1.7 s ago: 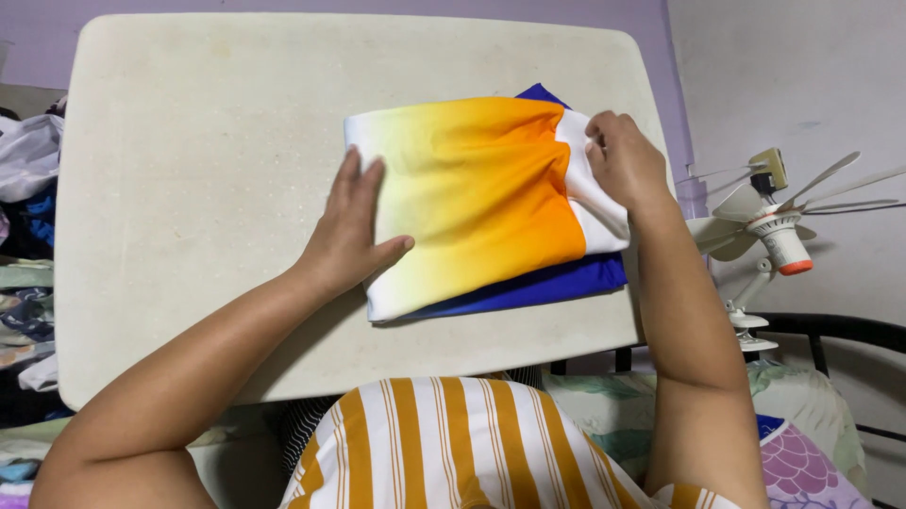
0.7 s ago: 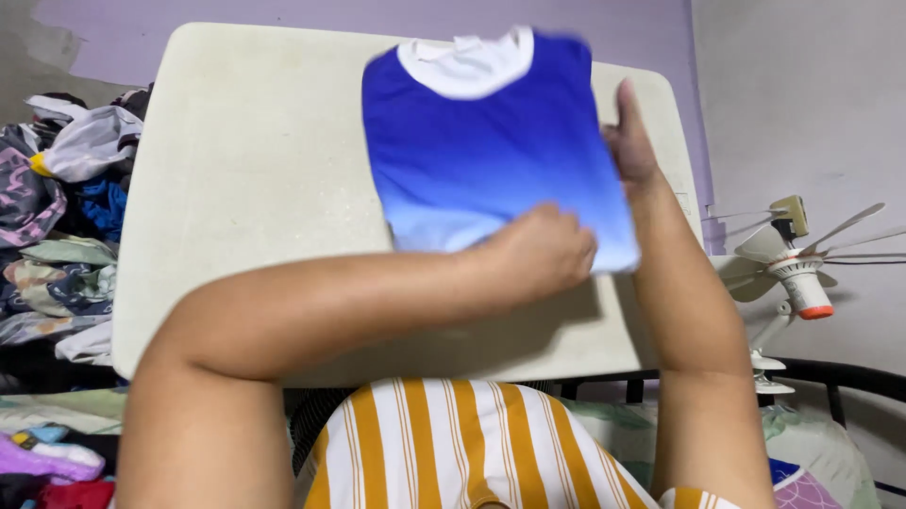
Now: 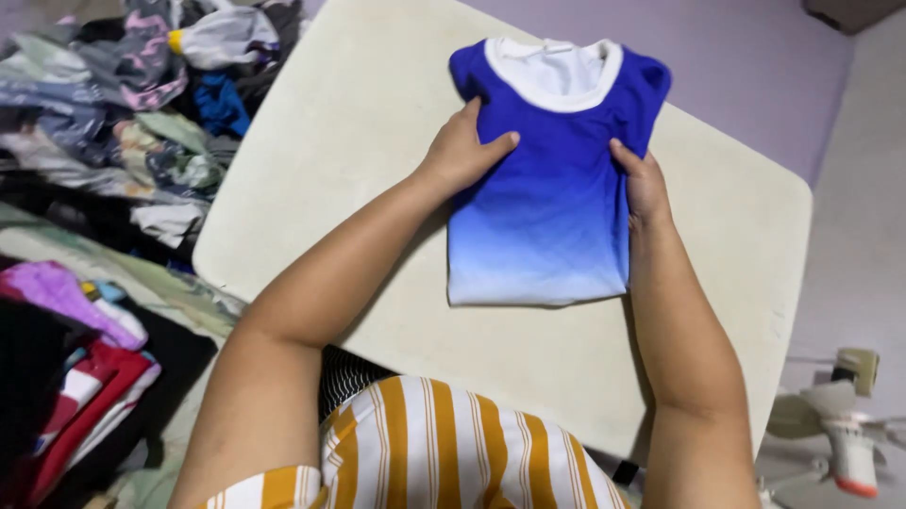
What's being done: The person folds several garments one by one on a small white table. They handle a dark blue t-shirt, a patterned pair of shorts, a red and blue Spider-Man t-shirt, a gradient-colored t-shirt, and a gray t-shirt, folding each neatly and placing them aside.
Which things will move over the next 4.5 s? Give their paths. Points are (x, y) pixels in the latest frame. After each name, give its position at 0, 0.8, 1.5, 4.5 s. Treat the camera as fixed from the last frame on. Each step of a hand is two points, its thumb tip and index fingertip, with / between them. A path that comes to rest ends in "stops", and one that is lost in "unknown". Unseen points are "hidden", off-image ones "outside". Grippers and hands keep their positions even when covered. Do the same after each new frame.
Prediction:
blue, white and orange gradient t-shirt: (549, 177) (525, 182) (323, 305) hidden
left hand: (510, 141)/(472, 102) (475, 157)/(449, 88) (269, 346)/(249, 304) (241, 89)/(201, 70)
right hand: (606, 146)/(596, 131) (586, 159)/(586, 137) (388, 274)/(392, 241) (241, 55)/(234, 20)

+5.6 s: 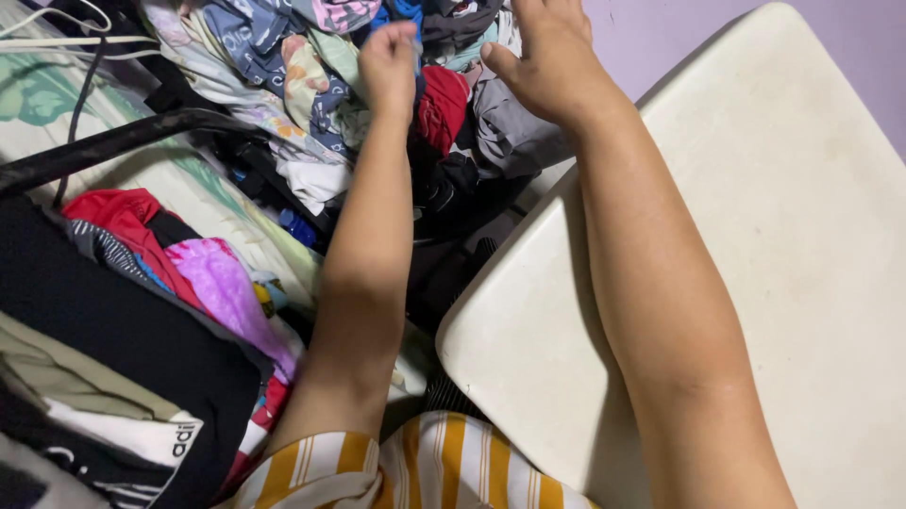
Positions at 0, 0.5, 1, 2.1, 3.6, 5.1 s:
gray t-shirt with yellow print: (512, 130) (512, 130) (569, 69) (691, 196) (786, 315) (759, 306)
right hand: (486, 50)/outside (450, 49)/outside outside outside outside (867, 382)/(858, 369)

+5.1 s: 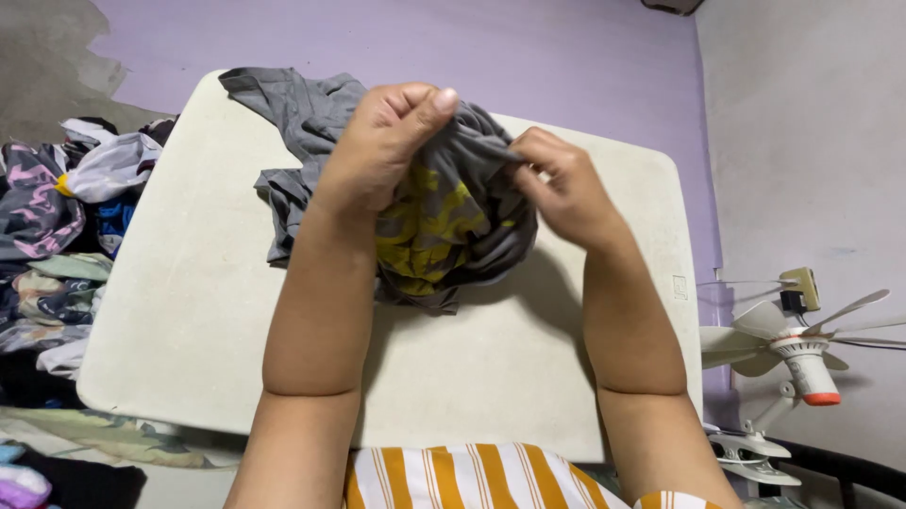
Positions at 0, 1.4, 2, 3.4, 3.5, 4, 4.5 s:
gray t-shirt with yellow print: (411, 191) (429, 191) (426, 190) (450, 190) (440, 187) (423, 178) (494, 193)
left hand: (447, 89)/(441, 128) (412, 87)/(394, 106) (459, 104)/(461, 132) (450, 141)/(444, 142) (461, 126)/(460, 140) (374, 53)/(387, 81) (498, 201)/(476, 157)
right hand: (514, 174)/(506, 171) (597, 126)/(557, 122) (533, 155)/(532, 151) (731, 93)/(736, 105) (663, 108)/(687, 95) (580, 158)/(558, 135) (625, 115)/(602, 101)

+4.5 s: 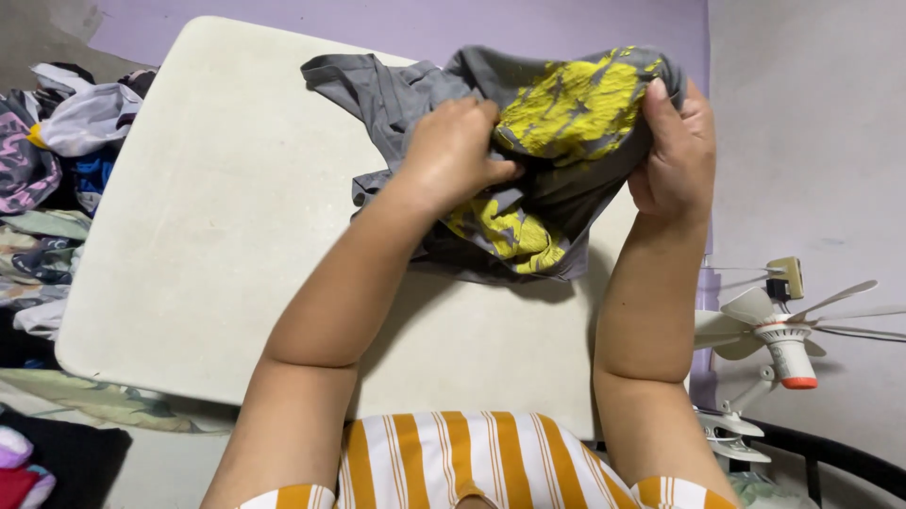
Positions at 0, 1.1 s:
gray t-shirt with yellow print: (510, 163) (539, 152)
left hand: (512, 173)/(491, 124) (426, 115)/(395, 110)
right hand: (659, 83)/(635, 66) (722, 76)/(702, 52)

